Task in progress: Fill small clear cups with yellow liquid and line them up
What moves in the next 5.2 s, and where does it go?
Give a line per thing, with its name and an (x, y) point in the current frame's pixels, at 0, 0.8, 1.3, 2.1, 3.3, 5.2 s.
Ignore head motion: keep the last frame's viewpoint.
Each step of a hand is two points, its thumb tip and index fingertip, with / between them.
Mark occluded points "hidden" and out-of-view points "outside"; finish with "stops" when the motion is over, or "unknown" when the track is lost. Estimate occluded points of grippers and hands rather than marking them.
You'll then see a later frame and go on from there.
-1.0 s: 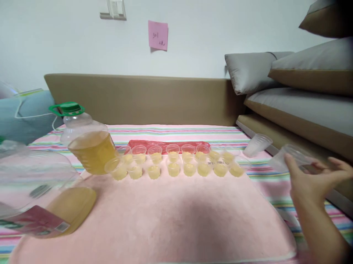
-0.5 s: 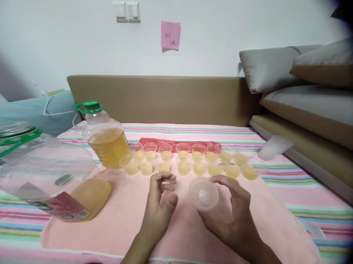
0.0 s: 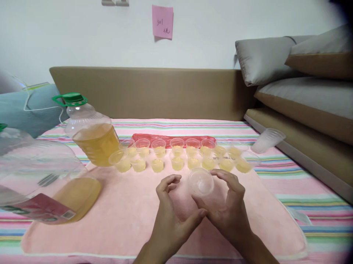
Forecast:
clear plastic cup: (201, 184) (186, 197) (185, 198) (217, 173) (221, 171) hidden
clear plastic cup: hidden hidden hidden (163, 190) (177, 191) (181, 193)
left hand: (202, 209)/(175, 180) (190, 215)/(181, 179) (184, 215)/(183, 181) (163, 200)/(155, 169) (182, 201)/(179, 170) (188, 203)/(183, 173)
right hand: (201, 192)/(219, 174) (196, 206)/(198, 187) (196, 207)/(195, 189) (215, 183)/(235, 160) (219, 180)/(241, 157) (273, 164)/(309, 165)

